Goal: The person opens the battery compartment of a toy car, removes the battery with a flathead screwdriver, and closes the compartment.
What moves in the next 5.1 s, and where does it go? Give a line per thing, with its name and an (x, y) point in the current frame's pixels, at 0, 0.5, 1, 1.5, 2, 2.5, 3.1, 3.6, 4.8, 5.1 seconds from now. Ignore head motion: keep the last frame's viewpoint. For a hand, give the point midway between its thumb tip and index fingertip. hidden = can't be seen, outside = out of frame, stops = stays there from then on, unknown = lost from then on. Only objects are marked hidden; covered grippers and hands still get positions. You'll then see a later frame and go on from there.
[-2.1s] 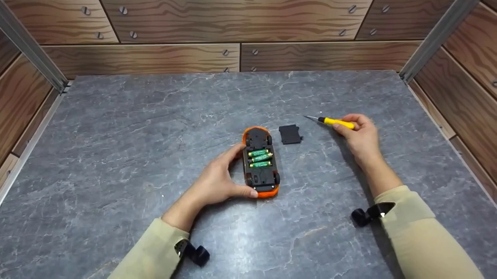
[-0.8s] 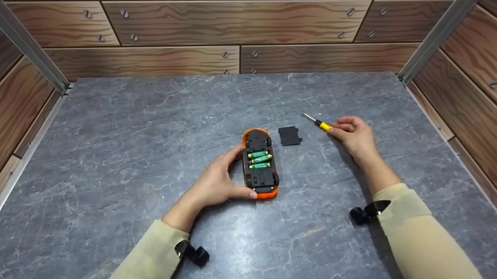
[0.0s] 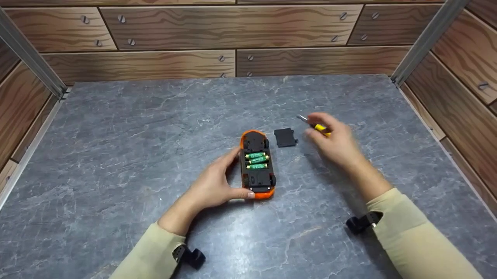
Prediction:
left hand: (255, 172) (256, 178) (259, 195) (257, 201) (252, 197) (248, 190) (246, 182) (248, 175) (247, 165) (247, 166)
right hand: (313, 129) (285, 147) (280, 153) (279, 155) (282, 157) (287, 160) (292, 167) (294, 175) (293, 165) (284, 154)

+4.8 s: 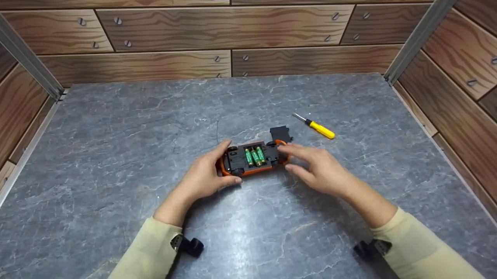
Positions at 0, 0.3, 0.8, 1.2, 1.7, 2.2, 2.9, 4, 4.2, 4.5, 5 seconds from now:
green AA battery: (261, 154) (261, 154) (260, 155) (260, 155) (261, 155) (261, 156) (261, 157) (289, 135) (296, 136) (305, 141) (305, 149)
right hand: (288, 162) (279, 151) (269, 155) (268, 157) (267, 159) (268, 160) (267, 163) (293, 141) (301, 141) (309, 146) (309, 155)

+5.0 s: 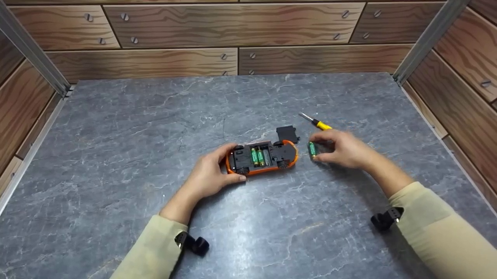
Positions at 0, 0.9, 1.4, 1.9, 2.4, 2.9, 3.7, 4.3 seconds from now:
right hand: (316, 155) (315, 153) (315, 152) (310, 143) (290, 143) (275, 151) (267, 159) (266, 161)

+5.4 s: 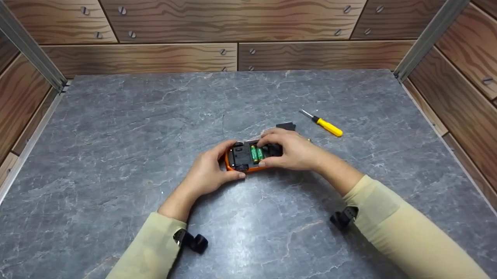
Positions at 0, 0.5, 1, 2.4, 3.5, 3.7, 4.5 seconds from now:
green AA battery: (260, 154) (260, 154) (260, 154) (276, 146) (315, 142) (317, 144) (318, 146)
right hand: (266, 159) (266, 160) (266, 160) (281, 151) (320, 147) stops

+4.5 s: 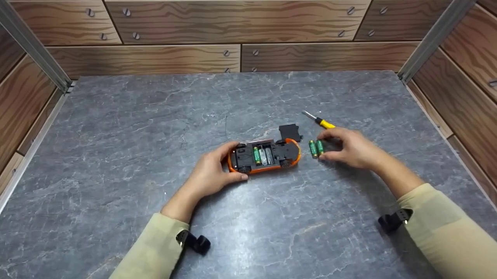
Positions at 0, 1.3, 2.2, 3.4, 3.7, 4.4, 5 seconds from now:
right hand: (324, 152) (317, 146) (267, 159) stops

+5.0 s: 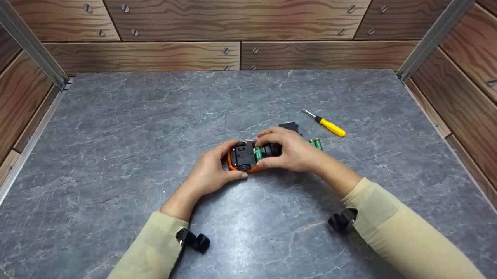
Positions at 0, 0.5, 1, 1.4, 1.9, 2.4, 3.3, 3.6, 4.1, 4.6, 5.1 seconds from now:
green AA battery: (259, 153) (281, 143) (308, 140) (321, 141) (328, 143) (327, 146) (326, 146) (326, 149) (326, 149) hidden hidden
right hand: (265, 159) (286, 150) (312, 146) (324, 146) (330, 148) (331, 150) (329, 150) (329, 149) (319, 139) (302, 133) (300, 134)

